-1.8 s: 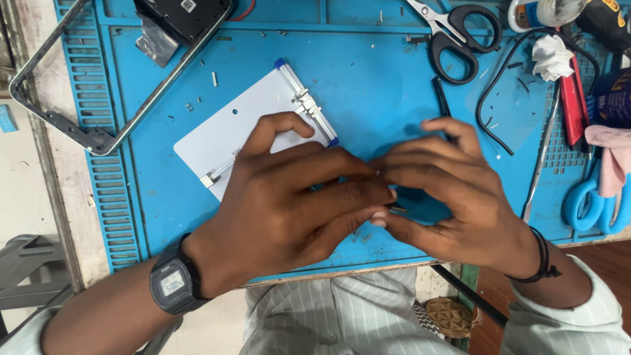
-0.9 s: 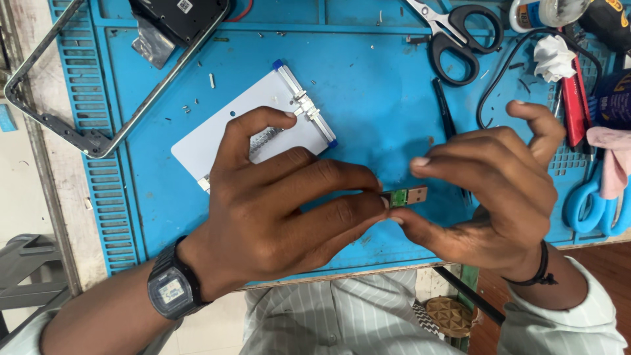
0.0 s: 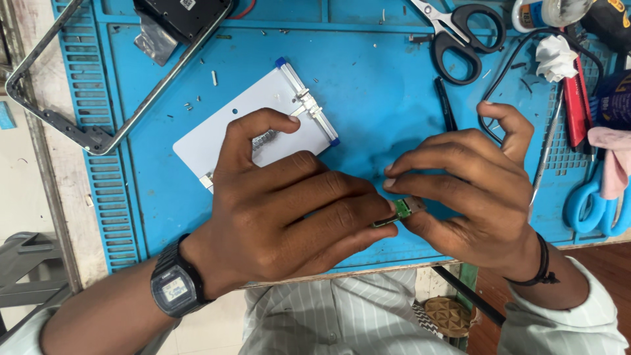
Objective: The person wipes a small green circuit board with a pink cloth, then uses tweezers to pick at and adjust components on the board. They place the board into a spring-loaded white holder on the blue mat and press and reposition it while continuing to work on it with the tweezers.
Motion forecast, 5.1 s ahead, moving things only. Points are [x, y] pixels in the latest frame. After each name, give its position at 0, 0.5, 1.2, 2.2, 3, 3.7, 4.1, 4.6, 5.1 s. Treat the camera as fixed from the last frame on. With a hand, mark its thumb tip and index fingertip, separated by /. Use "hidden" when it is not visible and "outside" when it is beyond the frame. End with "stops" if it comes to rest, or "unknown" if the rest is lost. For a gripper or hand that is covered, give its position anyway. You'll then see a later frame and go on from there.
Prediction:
small green USB circuit board: [401, 209] [401, 213] [355, 162] [354, 182] [352, 183] [353, 185] [349, 166] [354, 180] [357, 176]
black tweezers: [449, 116] [449, 116] [449, 116] [442, 179] [440, 214] [433, 228] [454, 223] [433, 231] [432, 224]
left hand: [393, 225]/[380, 209] [371, 216]/[380, 225] [361, 234]/[345, 203] [347, 211]/[337, 167] [347, 206]/[324, 172] [353, 206]/[333, 173] [361, 216]/[355, 171] [374, 217]/[323, 206] [354, 203]/[336, 179]
right hand: [397, 202]/[396, 187] [397, 197]/[394, 186] [472, 134]/[482, 132] [453, 185]/[473, 173] [411, 208]/[406, 183] [410, 208]/[407, 200] [421, 200]/[424, 187] [403, 216]/[400, 199] [405, 209]/[403, 194]

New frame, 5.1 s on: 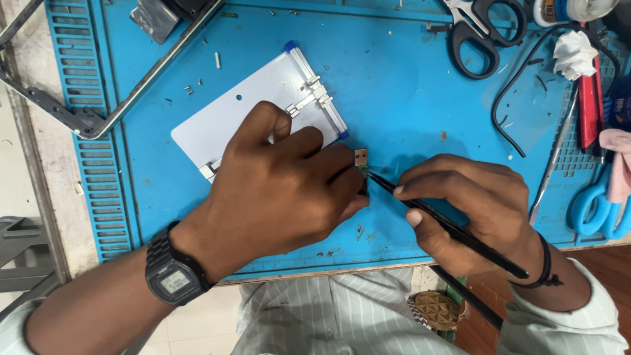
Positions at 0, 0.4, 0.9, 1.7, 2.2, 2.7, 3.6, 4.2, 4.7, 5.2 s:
small green USB circuit board: [362, 171] [362, 169] [372, 174] [364, 178] [358, 180] [359, 181] [362, 166] [358, 173] [355, 179] [360, 191]
black tweezers: [447, 224] [443, 221] [457, 213] [449, 221] [447, 223] [447, 224] [428, 243] [468, 231] [459, 233] [465, 233]
left hand: [357, 198]/[340, 173] [361, 201]/[343, 173] [362, 210]/[327, 190] [363, 191]/[331, 176] [358, 212]/[333, 155] [361, 208]/[332, 158] [363, 220]/[338, 187] [366, 202]/[346, 182] [337, 156]/[350, 142] [352, 177]/[365, 152]
right hand: [409, 206]/[407, 191] [409, 201]/[408, 187] [418, 189]/[412, 180] [415, 203]/[413, 188] [405, 205]/[407, 190] [405, 207]/[407, 192] [406, 210]/[403, 205] [428, 211]/[422, 195] [406, 213]/[414, 187] [414, 214]/[412, 186]

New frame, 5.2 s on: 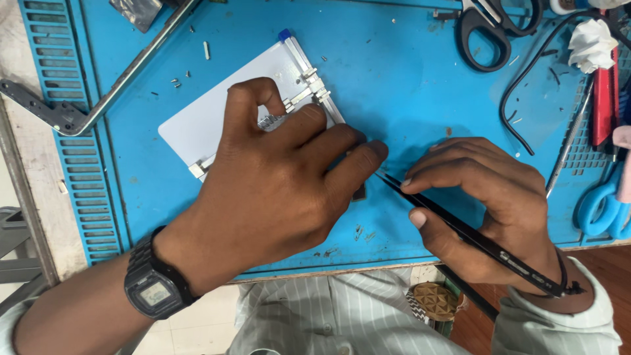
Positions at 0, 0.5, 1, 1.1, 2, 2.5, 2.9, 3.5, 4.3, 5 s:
small green USB circuit board: [359, 189] [361, 195] hidden hidden hidden [362, 190] [355, 192] [358, 196] [370, 197] hidden
black tweezers: [467, 234] [482, 235] [485, 236] [480, 235] [475, 247] [481, 228] [491, 222] [496, 224] [498, 218] [517, 226]
left hand: [351, 174]/[365, 148] [365, 210]/[385, 139] [362, 202]/[390, 147] [368, 199]/[384, 142] [367, 183]/[377, 150] [355, 224]/[387, 147] [366, 231]/[341, 160] [357, 215]/[332, 172] [362, 189]/[357, 159] [366, 186]/[349, 196]
right hand: [415, 212]/[414, 184] [428, 213]/[421, 187] [428, 210]/[422, 188] [426, 209]/[423, 188] [412, 213]/[411, 189] [427, 207]/[419, 185] [416, 219]/[430, 191] [397, 203]/[415, 180] [399, 195]/[415, 180] [426, 210]/[438, 198]

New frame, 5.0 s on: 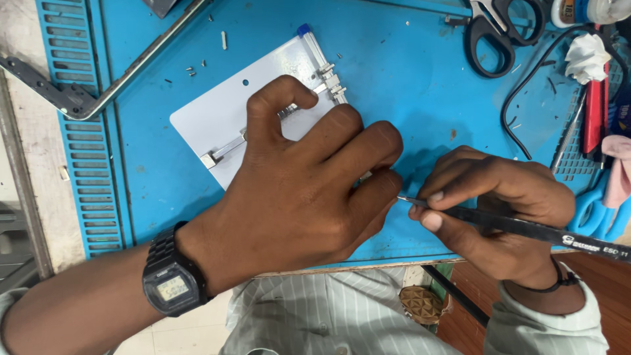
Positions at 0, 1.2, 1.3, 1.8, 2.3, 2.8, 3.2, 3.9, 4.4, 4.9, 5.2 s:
small green USB circuit board: hidden hidden hidden hidden [364, 183] [365, 184] [367, 182] [372, 188] [375, 192] stops
black tweezers: [515, 227] [523, 246] [513, 259] [484, 241] [471, 235] [476, 237] [465, 234] [467, 231] [469, 230] [468, 230] [480, 216]
left hand: [371, 184]/[355, 194] [382, 193]/[377, 204] [384, 198]/[367, 207] [385, 215]/[335, 201] [342, 251]/[309, 238] [336, 251]/[311, 227] [335, 243]/[310, 224] [355, 176]/[350, 166] [363, 176]/[344, 168] stops
right hand: [427, 210]/[439, 199] [432, 230]/[454, 218] [419, 233]/[440, 221] [422, 211]/[431, 187] [402, 206]/[410, 189] [407, 208]/[409, 191] [398, 206]/[406, 186] [398, 205]/[403, 181] [401, 203]/[406, 182] [396, 202]/[401, 180] [392, 186]/[408, 174]

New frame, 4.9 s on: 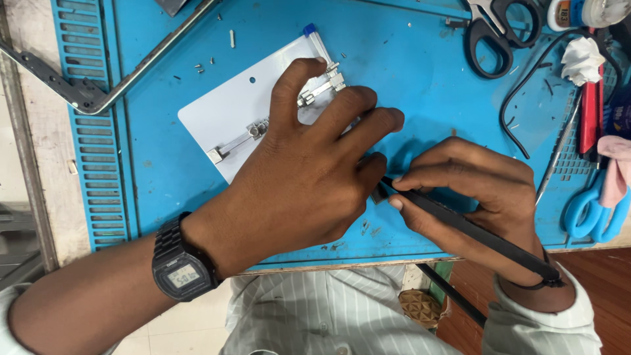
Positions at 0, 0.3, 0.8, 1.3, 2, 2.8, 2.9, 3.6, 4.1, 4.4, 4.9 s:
small green USB circuit board: [378, 191] [378, 190] [378, 188] [380, 187] [379, 172] [386, 170] [386, 168] [390, 176] [393, 182] [394, 183] [415, 206]
black tweezers: [468, 228] [480, 214] [474, 226] [482, 214] [483, 213] [490, 205] [485, 214] [499, 221] [508, 219] [504, 221] [520, 236]
left hand: [368, 179]/[350, 171] [363, 178]/[348, 168] [366, 179]/[347, 170] [365, 180]/[349, 170] [391, 229]/[340, 212] [378, 233]/[330, 202] [379, 231]/[331, 202] [392, 172]/[377, 163] [387, 217]/[364, 143] [393, 199]/[361, 147] [414, 227]/[404, 163]
right hand: [397, 201]/[402, 179] [393, 185]/[409, 174] [393, 185]/[413, 179] [396, 185]/[411, 178] [398, 184]/[415, 174] [401, 175]/[420, 169] [400, 176]/[421, 170] [409, 175]/[435, 169] [416, 179]/[435, 170] [416, 178]/[433, 169] [428, 219]/[426, 203]

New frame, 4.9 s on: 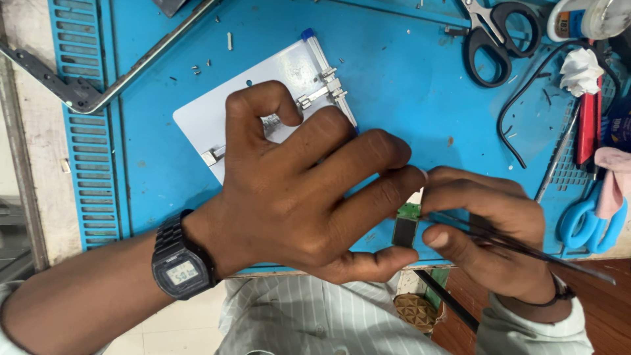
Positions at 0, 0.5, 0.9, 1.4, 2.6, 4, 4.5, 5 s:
small green USB circuit board: [409, 213] [426, 199] [425, 223] [415, 227] [420, 237] [413, 233] [407, 212] [430, 165]
black tweezers: [515, 246] [520, 222] [529, 241] [522, 250] [530, 279] [523, 289] [508, 247] [511, 192]
left hand: [408, 234]/[400, 170] [411, 246]/[420, 197] [384, 216]/[389, 223] [364, 220]/[377, 234] [380, 219]/[401, 226] [373, 221]/[376, 239] [390, 189]/[394, 206] [422, 154]/[425, 154]
right hand: [423, 226]/[422, 209] [427, 238]/[420, 224] [426, 252]/[418, 231] [415, 259]/[414, 242] [461, 261]/[482, 239] [440, 257]/[466, 250] [449, 194]/[472, 183] [437, 162]/[458, 129]

